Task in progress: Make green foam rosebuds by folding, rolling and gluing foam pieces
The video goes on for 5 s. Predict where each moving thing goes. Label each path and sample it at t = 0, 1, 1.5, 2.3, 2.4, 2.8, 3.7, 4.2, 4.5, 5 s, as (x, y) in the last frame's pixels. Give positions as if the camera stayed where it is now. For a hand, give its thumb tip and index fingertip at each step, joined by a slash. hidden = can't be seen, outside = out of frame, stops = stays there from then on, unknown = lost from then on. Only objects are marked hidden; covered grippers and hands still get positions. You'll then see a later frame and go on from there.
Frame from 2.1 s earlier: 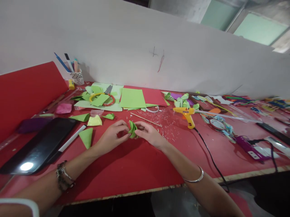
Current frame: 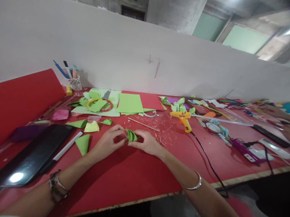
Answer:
thin wooden stick: (144, 124) (144, 124) (144, 124) (144, 124) (144, 124) (144, 124) (127, 154) (131, 145) stops
left hand: (127, 138)/(127, 140) (123, 141)/(124, 142) (128, 145)/(128, 142) (129, 145)/(129, 142) (129, 145)/(129, 144) (129, 147)/(129, 146) (127, 145)/(128, 146) (127, 138)/(128, 146) (128, 145)/(129, 146) (128, 146)/(129, 145)
right hand: (129, 144)/(129, 140) (129, 150)/(129, 141) (130, 146)/(129, 140) (134, 143)/(132, 144) (132, 145)/(131, 145) (149, 127)/(146, 123) (142, 153)/(140, 153) (140, 144)/(140, 145) (137, 144)/(138, 143) (135, 142)/(132, 142)

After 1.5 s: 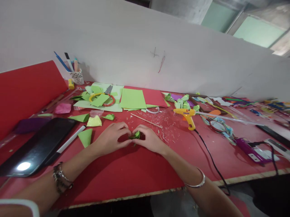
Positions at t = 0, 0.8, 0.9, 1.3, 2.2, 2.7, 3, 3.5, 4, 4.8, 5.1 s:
thin wooden stick: (146, 121) (146, 121) (146, 121) (146, 121) (129, 150) (133, 140) (135, 139) (133, 138) (132, 137) (131, 136) hidden
left hand: (131, 140)/(131, 138) (131, 140)/(132, 138) (131, 140)/(131, 140) (131, 142)/(131, 142) (129, 140)/(130, 142) (130, 134)/(131, 142) (131, 140)/(131, 142) (131, 142)/(131, 141) (127, 137)/(127, 139) stops
right hand: (132, 141)/(131, 136) (136, 139)/(134, 140) (135, 141)/(133, 141) (152, 123)/(148, 120) (144, 149)/(143, 149) (143, 140)/(142, 141) (139, 140)/(141, 139) (138, 137)/(134, 138) (137, 138)/(134, 137) (135, 135)/(134, 137) (136, 135)/(134, 138)

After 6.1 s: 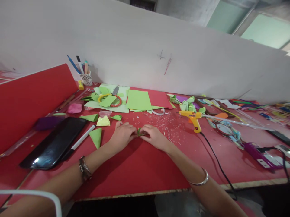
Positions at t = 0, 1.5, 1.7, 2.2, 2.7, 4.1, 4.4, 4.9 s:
thin wooden stick: hidden (137, 137) (137, 137) (139, 137) (140, 134) (144, 134) (145, 132) (146, 132)
left hand: (138, 135)/(135, 136) (138, 135)/(132, 145) (138, 134)/(131, 143) (138, 137)/(135, 145) (138, 132)/(135, 140) (138, 134)/(137, 140) (135, 135)/(130, 137) (137, 131)/(129, 141)
right hand: (141, 136)/(139, 136) (140, 138)/(141, 140) (140, 136)/(141, 138) (141, 137)/(143, 140) (140, 134)/(141, 135) (143, 133)/(139, 134) stops

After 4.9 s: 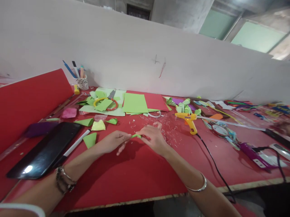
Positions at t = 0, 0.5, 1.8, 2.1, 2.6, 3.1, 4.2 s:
folded green foam petal piece: (136, 137) (136, 136) (135, 137) (136, 135) (136, 135) (136, 139) (136, 144)
left hand: (132, 135)/(125, 146) (130, 139)/(127, 138) (133, 135)/(128, 148) (132, 137)/(125, 144) (133, 136)/(128, 146) (132, 140)/(127, 150) (136, 144)/(124, 155)
right hand: (140, 135)/(136, 136) (139, 134)/(137, 137) (139, 138)/(136, 136) (139, 134)/(138, 135) (140, 135)/(139, 135) (141, 137)/(141, 139) (138, 144)/(143, 144)

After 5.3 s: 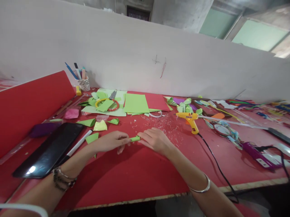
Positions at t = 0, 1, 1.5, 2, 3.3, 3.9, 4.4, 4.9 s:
folded green foam petal piece: (135, 139) (133, 127) (139, 137) (136, 135) (135, 135) (134, 141) (134, 137) (135, 133)
left hand: (133, 139)/(129, 147) (127, 132)/(127, 131) (127, 134)/(133, 135) unknown
right hand: (139, 141)/(139, 136) (150, 129)/(149, 121) (139, 139)/(134, 138) (138, 137)/(135, 135) (135, 140)/(135, 137) (136, 139)/(133, 139) (135, 141)/(132, 137) (138, 139)/(139, 135)

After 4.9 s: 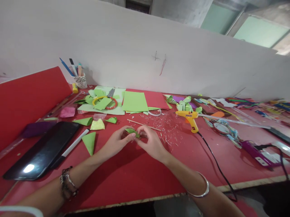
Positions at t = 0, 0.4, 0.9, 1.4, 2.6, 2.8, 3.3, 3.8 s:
left hand: (135, 133)/(137, 133) (133, 133)/(136, 136) (132, 132)/(138, 134) (133, 134)/(136, 137) (133, 136)/(134, 130) (133, 136)/(131, 131) (134, 136)/(134, 138) (133, 138)/(134, 140)
right hand: (136, 139)/(137, 135) (136, 139)/(136, 134) (138, 142)/(137, 138) (136, 144)/(137, 142) (136, 140)/(139, 136) (137, 140)/(139, 136) (136, 138)/(140, 133) (142, 134)/(140, 134)

